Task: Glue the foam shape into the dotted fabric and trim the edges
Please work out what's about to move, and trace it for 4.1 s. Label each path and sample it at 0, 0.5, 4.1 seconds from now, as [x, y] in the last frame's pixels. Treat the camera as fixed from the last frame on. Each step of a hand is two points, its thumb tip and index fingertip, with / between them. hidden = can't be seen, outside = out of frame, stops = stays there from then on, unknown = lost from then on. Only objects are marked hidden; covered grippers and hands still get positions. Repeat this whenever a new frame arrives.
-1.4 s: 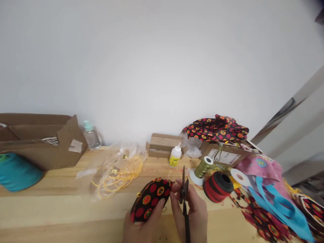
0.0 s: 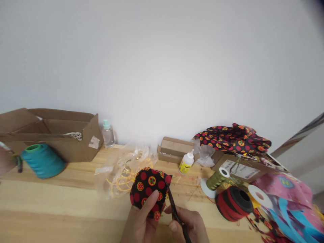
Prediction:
black scissors: [176, 215] [178, 215] [181, 209]
right hand: [169, 221]/[163, 219] [168, 222]/[165, 222] [192, 213]/[171, 209]

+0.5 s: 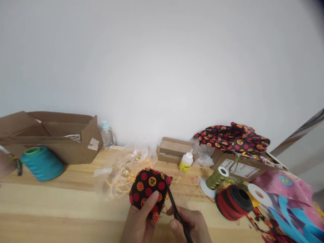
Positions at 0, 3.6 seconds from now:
black scissors: [177, 215] [180, 209]
right hand: [167, 222]/[165, 222] [191, 213]/[170, 209]

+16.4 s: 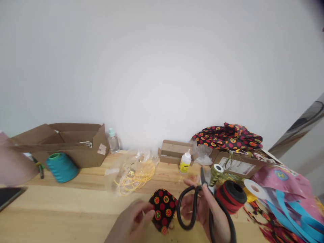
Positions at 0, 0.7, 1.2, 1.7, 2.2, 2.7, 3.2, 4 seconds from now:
black dotted fabric-covered foam shape: [163, 209] [163, 209] [163, 209] [161, 211] [166, 196] [148, 190] [148, 190] [153, 191]
black scissors: [206, 196] [196, 196] [197, 197] [199, 195] [193, 199] [181, 199] [171, 207] [174, 211]
right hand: [199, 185]/[183, 181] [190, 182]/[190, 177] [190, 183]/[190, 181] [192, 183]/[192, 179] [176, 198]/[180, 188] [183, 206]/[172, 188] [160, 214]/[161, 191] [162, 215]/[159, 204]

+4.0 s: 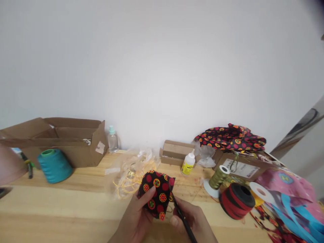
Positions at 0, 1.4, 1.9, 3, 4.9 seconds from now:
black dotted fabric-covered foam shape: [155, 193] [161, 202] [163, 202] [161, 201] [159, 201]
black scissors: [181, 215] [183, 211] [183, 209] [182, 208] hidden
left hand: [157, 186]/[156, 179] [165, 192]/[165, 182] [169, 193]/[169, 185] [166, 192]/[165, 185] [164, 192]/[164, 186]
right hand: [169, 219]/[163, 207] [178, 213]/[170, 224] [180, 211]/[170, 225] [181, 220]/[164, 201] unknown

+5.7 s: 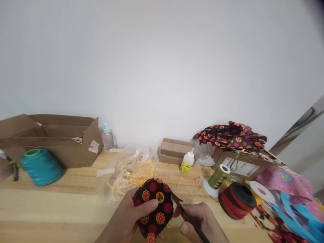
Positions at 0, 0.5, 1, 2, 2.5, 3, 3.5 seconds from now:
black dotted fabric-covered foam shape: [153, 207] [153, 207] [153, 206] [157, 212] [158, 214] [154, 203] [166, 202]
black scissors: [184, 215] [184, 216] [183, 214] [184, 215] [186, 217] [187, 212] [200, 205]
left hand: [162, 199]/[163, 194] [161, 201]/[161, 197] [159, 200]/[161, 195] [164, 209]/[164, 201] [164, 213]/[165, 207] [162, 201]/[159, 189] [168, 206]/[168, 187]
right hand: [176, 232]/[175, 222] [176, 235]/[177, 225] [177, 234]/[173, 217] [178, 224]/[171, 207] [175, 228]/[174, 228] [178, 225]/[177, 208] [182, 205]/[182, 197]

